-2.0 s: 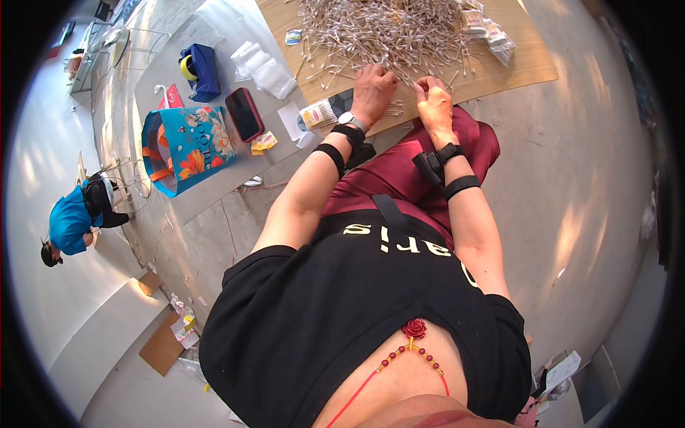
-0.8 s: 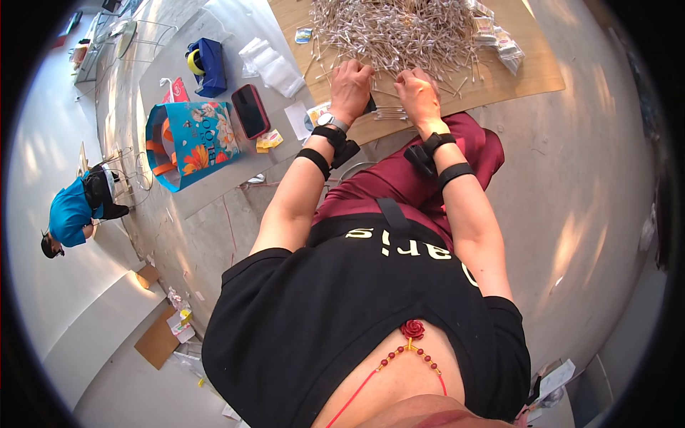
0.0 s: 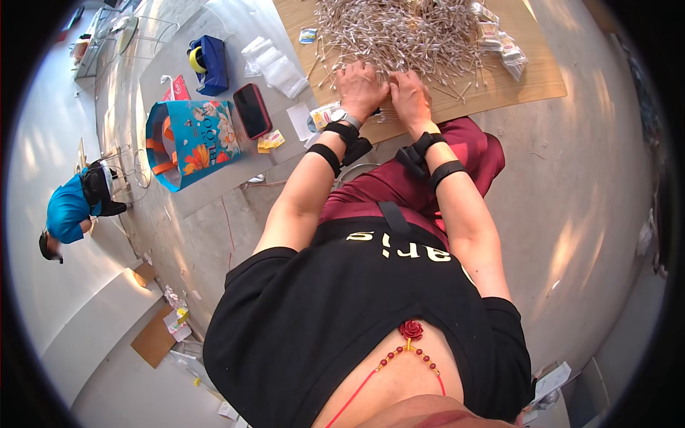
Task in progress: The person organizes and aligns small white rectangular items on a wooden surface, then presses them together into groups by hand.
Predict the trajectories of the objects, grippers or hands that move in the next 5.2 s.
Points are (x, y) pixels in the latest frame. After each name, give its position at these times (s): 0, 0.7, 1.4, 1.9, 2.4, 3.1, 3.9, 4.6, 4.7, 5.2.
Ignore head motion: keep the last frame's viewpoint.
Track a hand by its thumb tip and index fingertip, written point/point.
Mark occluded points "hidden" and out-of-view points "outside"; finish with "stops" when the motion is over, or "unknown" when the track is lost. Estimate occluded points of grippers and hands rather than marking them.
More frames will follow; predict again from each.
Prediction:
left hand: (385, 81)/(372, 79) (368, 91)/(361, 86) (379, 83)/(379, 81) (385, 91)/(385, 87) (381, 88)/(383, 86) (377, 62)/(379, 58) (391, 96)/(392, 93) (401, 67)/(402, 65) (398, 68)/(398, 66) (378, 89)/(377, 87)
right hand: (390, 82)/(391, 78) (397, 78)/(394, 69) (423, 83)/(421, 78) (410, 96)/(409, 92) (407, 95)/(405, 94) (433, 88)/(443, 78) (428, 88)/(431, 82) (422, 85)/(425, 80) (425, 85)/(427, 81) (421, 86)/(422, 83)

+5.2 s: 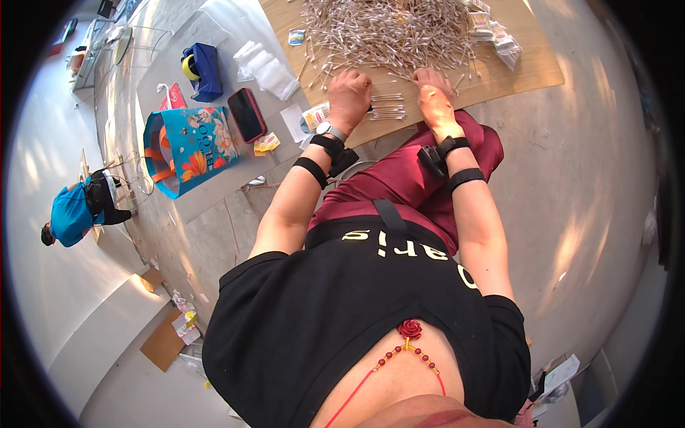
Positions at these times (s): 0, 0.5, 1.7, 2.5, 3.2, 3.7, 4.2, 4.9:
left hand: (370, 86)/(369, 84) (364, 71)/(361, 65) (357, 82)/(349, 75) (367, 69)/(356, 58) (390, 123)/(387, 90) (398, 121)/(385, 84) (407, 126)/(385, 86) unknown
right hand: (414, 80)/(415, 77) (399, 83)/(395, 78) (418, 91)/(418, 85) (416, 92)/(415, 87) (417, 95)/(417, 90) (418, 99)/(418, 94) (413, 100)/(414, 95) (413, 87)/(414, 75)

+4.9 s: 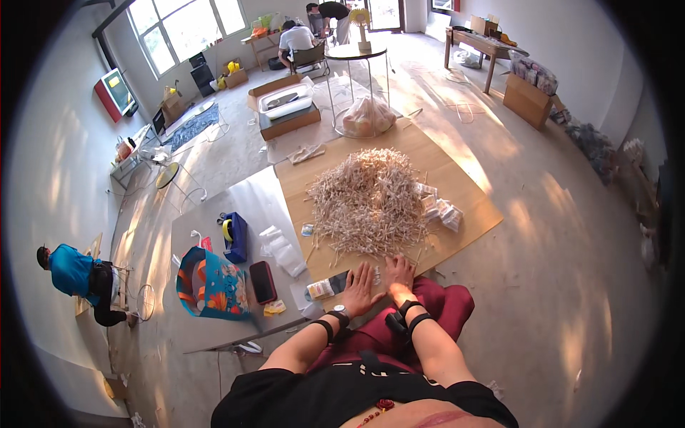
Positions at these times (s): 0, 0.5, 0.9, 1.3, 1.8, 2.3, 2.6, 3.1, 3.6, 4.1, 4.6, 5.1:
right hand: (387, 268)/(388, 259) (390, 274)/(390, 265) (390, 274)/(390, 264) (378, 280)/(385, 261) (374, 283)/(384, 261) (369, 288)/(380, 263) (371, 286)/(382, 262) (370, 287)/(379, 263) (370, 285)/(379, 262) (371, 284)/(379, 262) (367, 287)/(379, 263) (361, 291)/(367, 264)

